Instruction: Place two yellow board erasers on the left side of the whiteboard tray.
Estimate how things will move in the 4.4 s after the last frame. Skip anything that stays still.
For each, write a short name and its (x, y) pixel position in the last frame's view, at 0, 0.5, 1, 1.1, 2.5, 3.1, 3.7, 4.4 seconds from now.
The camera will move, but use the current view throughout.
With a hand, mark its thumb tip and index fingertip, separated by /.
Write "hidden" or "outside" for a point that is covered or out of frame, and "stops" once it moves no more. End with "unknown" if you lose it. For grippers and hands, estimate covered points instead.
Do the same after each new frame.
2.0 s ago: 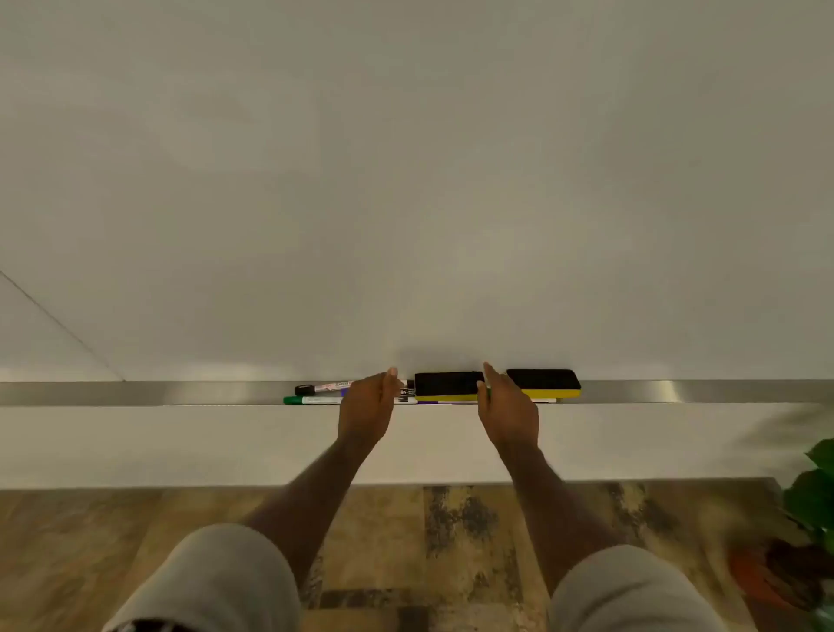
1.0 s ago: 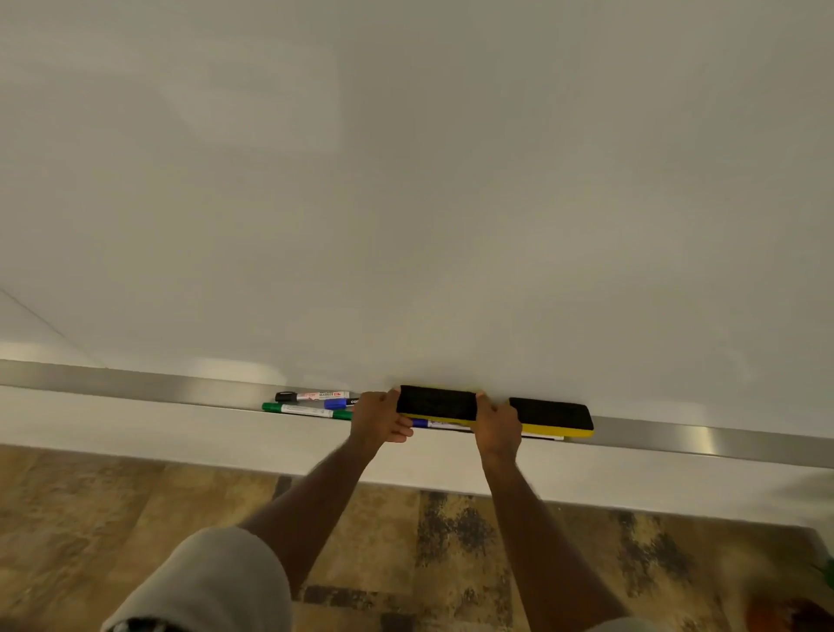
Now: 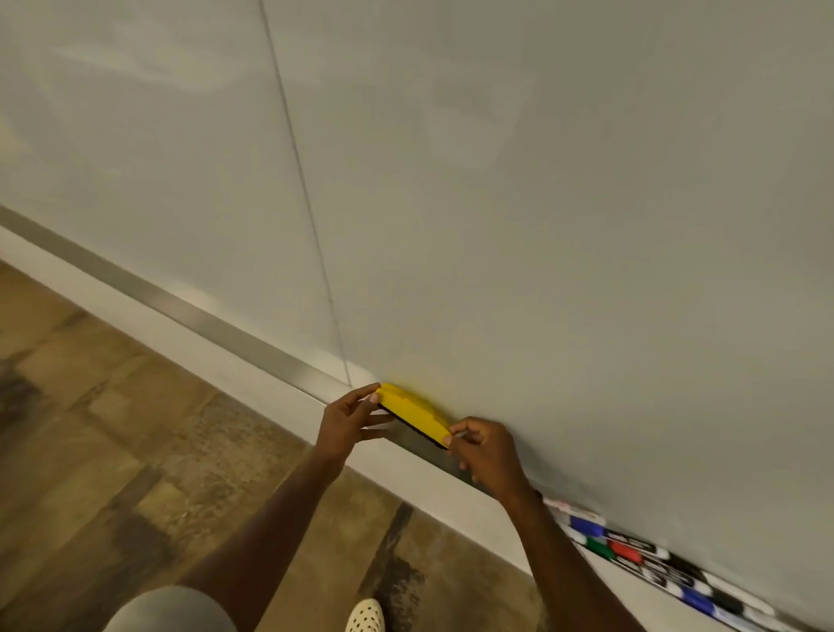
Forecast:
yellow board eraser: (414, 414) (347, 400) (349, 400) (346, 398) hidden hidden (341, 395) (341, 395)
yellow board eraser: hidden hidden hidden hidden outside outside (791, 625) (531, 493)
left hand: (377, 397)/(382, 387) (306, 392)/(308, 381) (309, 397)/(309, 385) (309, 399)/(304, 376) outside outside (764, 587)/(738, 595) (507, 473)/(495, 464)
right hand: (449, 442)/(450, 440) (364, 412)/(368, 414) (360, 416)/(365, 416) (363, 415)/(368, 414) outside outside outside (572, 533)/(578, 525)

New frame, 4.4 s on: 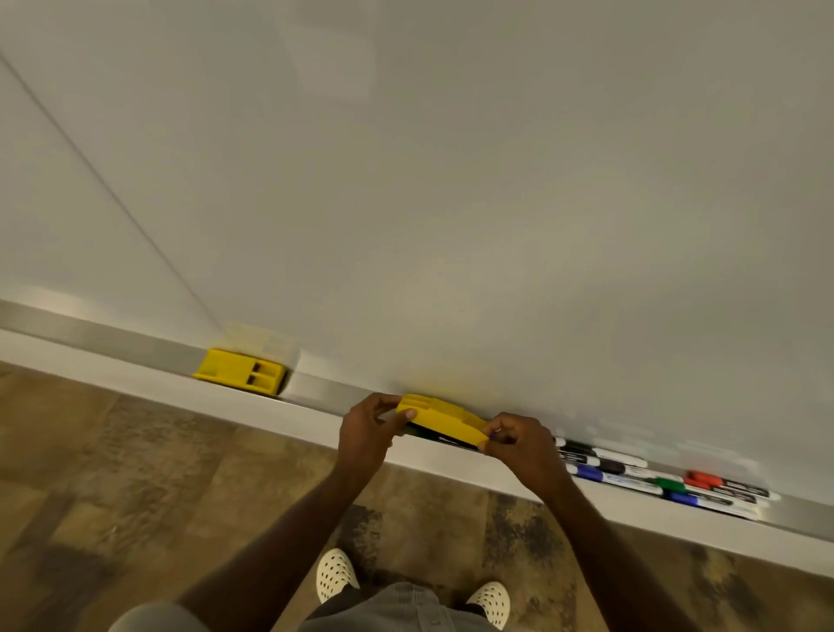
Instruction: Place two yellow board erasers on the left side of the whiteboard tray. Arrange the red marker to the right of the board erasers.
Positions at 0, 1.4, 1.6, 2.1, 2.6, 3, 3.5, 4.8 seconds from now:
yellow board eraser: (443, 421) (314, 390) stops
pair of red markers: (727, 486) (727, 486) (727, 486) (729, 485) (772, 503) (795, 505) (799, 510) (819, 503)
left hand: (413, 410)/(402, 404) (397, 408)/(407, 398) (483, 430)/(492, 427) (605, 468)/(610, 466) (631, 471)/(634, 469) (620, 467)/(626, 465) (588, 453)/(591, 454) (574, 464)/(569, 450)
right hand: (478, 449)/(483, 440) (440, 419)/(434, 415) (545, 440)/(540, 435) (768, 514)/(739, 484) (801, 533)/(786, 502) (815, 532)/(813, 511) (830, 555)/(828, 523) outside

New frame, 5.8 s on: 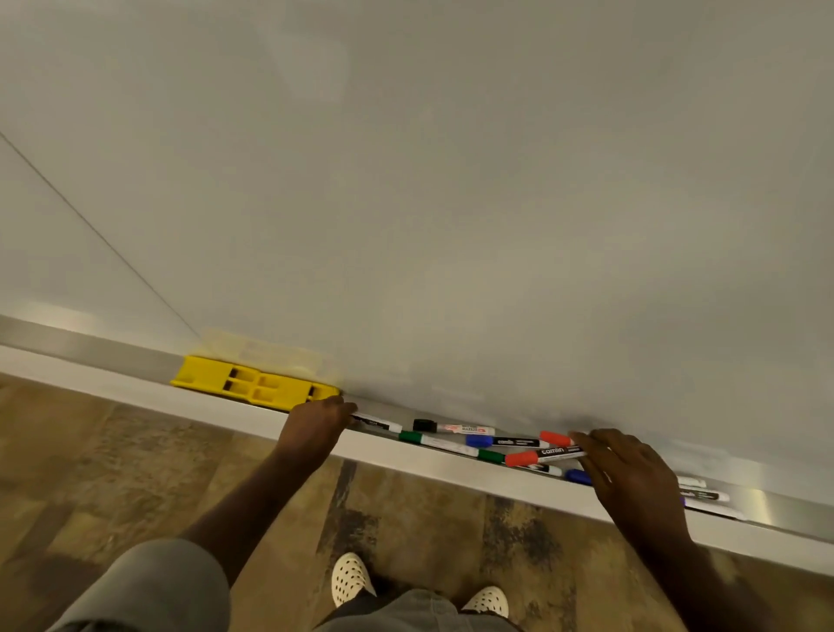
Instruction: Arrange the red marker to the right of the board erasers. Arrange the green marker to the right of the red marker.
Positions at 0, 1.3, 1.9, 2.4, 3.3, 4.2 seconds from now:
pair of red markers: (554, 450) (360, 410) (379, 412) stops
green marker: (513, 463) (513, 463) (513, 463) (513, 463) (513, 463) (553, 471)
blue marker: (503, 440) (503, 440) (503, 440) (503, 440) (503, 440) (530, 452)
left hand: (346, 421)/(351, 413) (333, 448)/(341, 433) (327, 438)/(333, 427) (375, 432)/(383, 417) (474, 445)/(467, 431) (516, 443)/(511, 438)
right hand: (592, 464)/(586, 438) (380, 423)/(377, 408) (398, 423)/(403, 407) (424, 433)/(423, 420) (562, 469)/(546, 449) (574, 480)/(568, 466)

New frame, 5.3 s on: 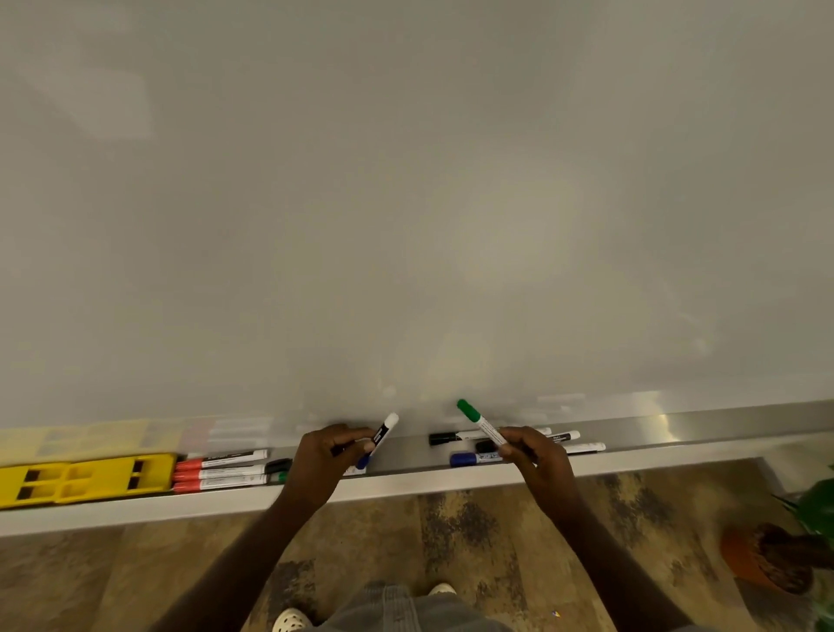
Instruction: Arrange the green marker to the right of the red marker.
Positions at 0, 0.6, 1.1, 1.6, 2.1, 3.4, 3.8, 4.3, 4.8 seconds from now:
green marker: (281, 477) (281, 477) (281, 477) (281, 477) (327, 473) (232, 501) (234, 479) (312, 463) (310, 464)
green marker: (486, 427) (533, 428) (544, 443) (548, 446) (561, 444) (319, 477) (328, 479) (380, 452) (325, 451)
green marker: (558, 438) (558, 438) (558, 438) (537, 441) (548, 439) (296, 474) (296, 477) (306, 477) (306, 477)
blue marker: (377, 440) (429, 456) (426, 458) (407, 457) (391, 463) stops
left hand: (365, 445)/(376, 435) (413, 468)/(412, 463) (392, 477)/(395, 471) (380, 451)/(379, 449) (328, 469)/(329, 453) (231, 511)/(226, 501) (225, 487)/(224, 478) (296, 467)/(293, 467) (285, 481)/(286, 477)
right hand: (501, 446)/(494, 433) (533, 450)/(534, 433) (553, 448)/(548, 429) (565, 449)/(562, 431) (599, 452)/(580, 427) (337, 471)/(325, 448) (339, 472)/(326, 444) (383, 463)/(394, 441) (354, 463)/(344, 453)

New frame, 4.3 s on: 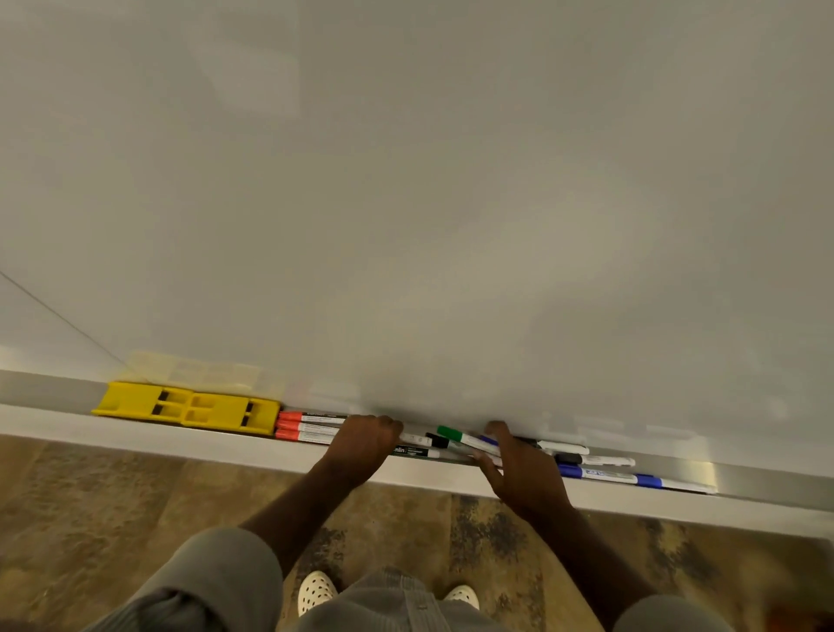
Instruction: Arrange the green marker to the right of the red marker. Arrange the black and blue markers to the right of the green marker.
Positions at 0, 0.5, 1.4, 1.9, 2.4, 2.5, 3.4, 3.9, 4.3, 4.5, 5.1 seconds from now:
green marker: (472, 442) (418, 430) (397, 424) (397, 424) (401, 428) (392, 430) stops
black marker with red print: (453, 447) (453, 447) (453, 447) (453, 447) (453, 447) (453, 447) (453, 447) (453, 447) (453, 447) (453, 447) (604, 463)
black marker: (594, 460) (594, 460) (594, 460) (594, 460) (594, 460) (594, 460) (594, 460) (594, 460) (591, 459) (595, 459) (656, 462)
left hand: (388, 439)/(385, 438) (375, 449)/(377, 446) (369, 442)/(374, 432) (364, 445)/(371, 433) (370, 447)/(378, 427) (363, 445)/(368, 424) (449, 451)/(462, 438) (503, 461)/(514, 455) (505, 465)/(508, 456) (501, 465)/(512, 453) (525, 476)/(535, 471)
right hand: (475, 453)/(485, 434) (444, 447)/(436, 435) (445, 455)/(413, 434) (449, 476)/(432, 448) (461, 475)/(446, 449) (445, 473)/(432, 444) (505, 470)/(492, 438) (648, 495)/(639, 465) (613, 486)/(610, 472) (628, 468)/(620, 462) (666, 490)/(669, 477)

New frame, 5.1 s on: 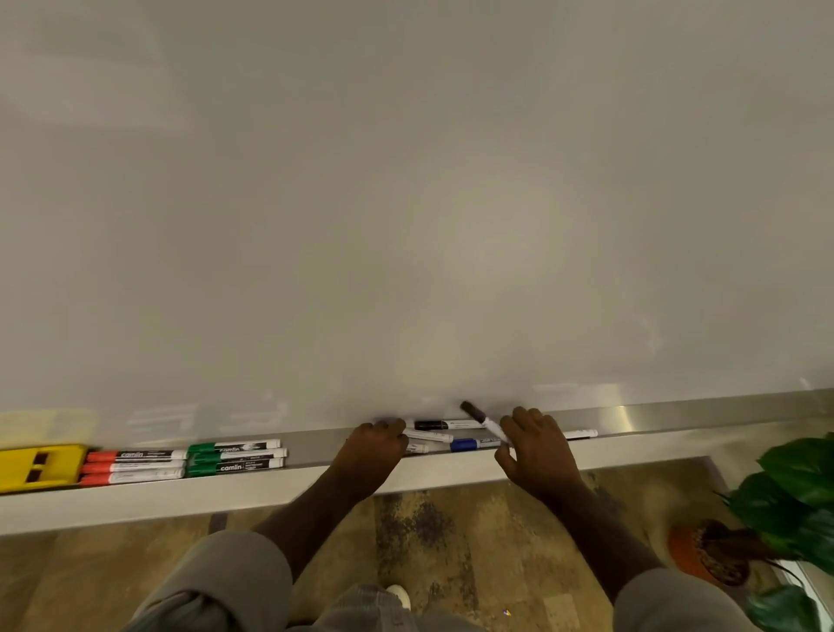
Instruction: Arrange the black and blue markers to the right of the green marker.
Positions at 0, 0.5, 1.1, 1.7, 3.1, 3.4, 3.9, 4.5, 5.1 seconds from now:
black marker with red print: (417, 434) (363, 432) (280, 430) (285, 426) (334, 454) (338, 452) (309, 453) stops
black marker: (447, 425) (447, 425) (357, 446) (322, 450) (330, 437) (334, 434) (312, 437) stops
black marker: (489, 422) (458, 435) (369, 452) (353, 451) (334, 446) (337, 442) (307, 446) stops
blue marker: (422, 447) (422, 447) (422, 447) (422, 447) (422, 447) (422, 447) (422, 447) (419, 441) (404, 432)
blue marker: (478, 443) (478, 443) (478, 443) (478, 443) (478, 443) (478, 443) (478, 443) (488, 443) (575, 428)
blue marker: (573, 434) (573, 434) (573, 434) (573, 434) (573, 434) (573, 434) (573, 434) (573, 434) (555, 438)
left hand: (377, 464)/(385, 457) (363, 467)/(361, 459) (273, 441)/(277, 431) (278, 433)/(281, 426) (298, 454)/(298, 460) (309, 453)/(311, 458) (396, 443)/(405, 431) (385, 456)/(391, 451) (379, 447)/(379, 442)
right hand: (504, 446)/(506, 433) (482, 434)/(473, 419) (390, 447)/(380, 434) (369, 448)/(359, 439) (361, 448)/(353, 430) (374, 450)/(362, 431) (496, 434)/(483, 418) (481, 448)/(478, 438) (569, 435)/(567, 429)

